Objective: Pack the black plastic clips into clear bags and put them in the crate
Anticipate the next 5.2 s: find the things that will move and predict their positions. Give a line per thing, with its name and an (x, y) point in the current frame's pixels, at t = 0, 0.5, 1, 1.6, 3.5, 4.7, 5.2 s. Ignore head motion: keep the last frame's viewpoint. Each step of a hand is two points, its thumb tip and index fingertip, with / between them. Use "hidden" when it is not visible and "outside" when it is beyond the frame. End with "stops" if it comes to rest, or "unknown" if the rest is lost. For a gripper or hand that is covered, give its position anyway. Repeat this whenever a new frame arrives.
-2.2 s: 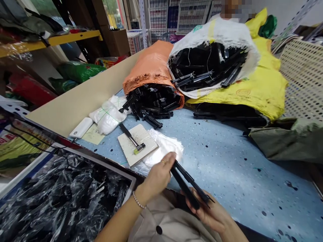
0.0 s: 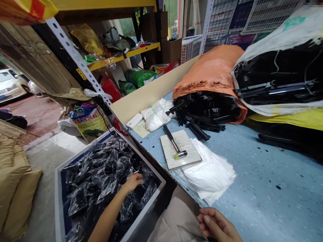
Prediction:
black plastic clip: hidden hidden (240, 151) (276, 213) hidden outside outside
left hand: (146, 179)/(145, 178) (236, 194)/(244, 187) (230, 160)/(236, 153) (291, 217)/(277, 213) unknown

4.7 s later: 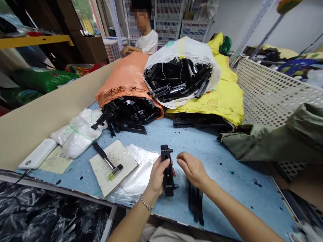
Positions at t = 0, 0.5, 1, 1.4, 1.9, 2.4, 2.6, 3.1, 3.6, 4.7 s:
black plastic clip: (168, 170) (185, 196) (184, 205) (194, 223) stops
black plastic clip: (134, 128) (134, 128) (134, 128) (142, 133) (168, 169) (162, 169) (163, 181) (163, 173) (181, 200) (203, 204)
black plastic clip: hidden hidden hidden hidden hidden hidden hidden (188, 127) (186, 125) (182, 185)
left hand: (170, 159)/(170, 159) (168, 161)/(171, 161) (182, 181)/(183, 170) (163, 174)/(166, 171) (157, 158)/(159, 148) (166, 165)/(166, 156) (168, 169)/(169, 164) (167, 162)/(168, 164) (179, 186)/(176, 174) (186, 189)/(175, 159)
right hand: (176, 162)/(176, 164) (174, 197)/(175, 194) (153, 145)/(153, 147) (145, 133)/(143, 131) (165, 169)/(161, 174) (170, 166)/(162, 164) (174, 161)/(172, 156) (170, 187)/(168, 181) (185, 127)/(180, 122) (186, 163)/(184, 168)

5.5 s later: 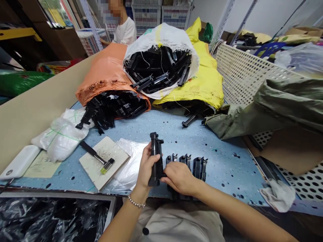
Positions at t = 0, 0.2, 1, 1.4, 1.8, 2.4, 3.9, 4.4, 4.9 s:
black plastic clip: (155, 159) (159, 170) hidden hidden hidden (172, 148) stops
black plastic clip: (189, 121) (189, 121) (172, 164) (157, 166) (165, 168) (153, 182) (169, 152) (148, 160) (154, 157)
clear plastic bag: hidden hidden hidden hidden hidden hidden (139, 162) (135, 173) (134, 169)
left hand: (157, 155)/(153, 144) (161, 166)/(159, 155) (175, 158)/(177, 156) (159, 154)/(163, 160) unknown
right hand: (161, 185)/(165, 181) (178, 137)/(175, 138) (186, 160)/(183, 153) (166, 173)/(169, 171) (173, 187)/(174, 199) (167, 192)/(169, 204) (167, 167)/(165, 163) (151, 171)/(145, 169) (154, 169)/(148, 170)

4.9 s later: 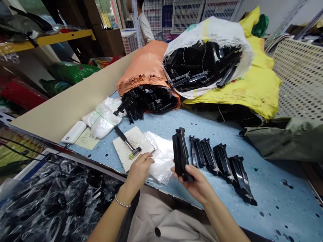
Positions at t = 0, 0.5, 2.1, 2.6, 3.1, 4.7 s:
black plastic clip: (197, 152) (197, 152) (197, 152) (197, 152) (197, 152) (175, 179)
black plastic clip: (182, 155) (175, 169) hidden hidden hidden hidden
left hand: (149, 161)/(155, 162) (145, 167)/(155, 152) (39, 180)/(37, 176) (122, 192)/(121, 194) (161, 170)/(161, 174) (153, 165)/(162, 154)
right hand: (184, 167)/(174, 166) (184, 176)/(173, 184) unknown

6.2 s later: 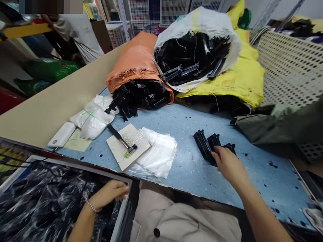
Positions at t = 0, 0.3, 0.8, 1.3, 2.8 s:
black plastic clip: (203, 147) (202, 145) (178, 147) (164, 146) (170, 153)
right hand: (211, 154)/(208, 151) (202, 138)/(193, 137) (179, 156)/(171, 155) (165, 157)/(161, 159) (172, 162)/(167, 169)

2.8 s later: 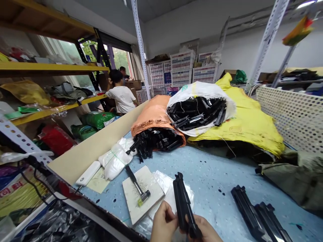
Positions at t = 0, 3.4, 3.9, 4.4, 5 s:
black plastic clip: (248, 212) (248, 212) (214, 198) (194, 204) (195, 202)
left hand: (181, 219)/(171, 218) outside (176, 210)/(174, 218) (170, 208)/(165, 201) (175, 213)/(176, 217)
right hand: (185, 216)/(181, 227) (268, 220)/(250, 205) (226, 200)/(222, 198) (196, 217)/(189, 218) (198, 216)/(190, 213)

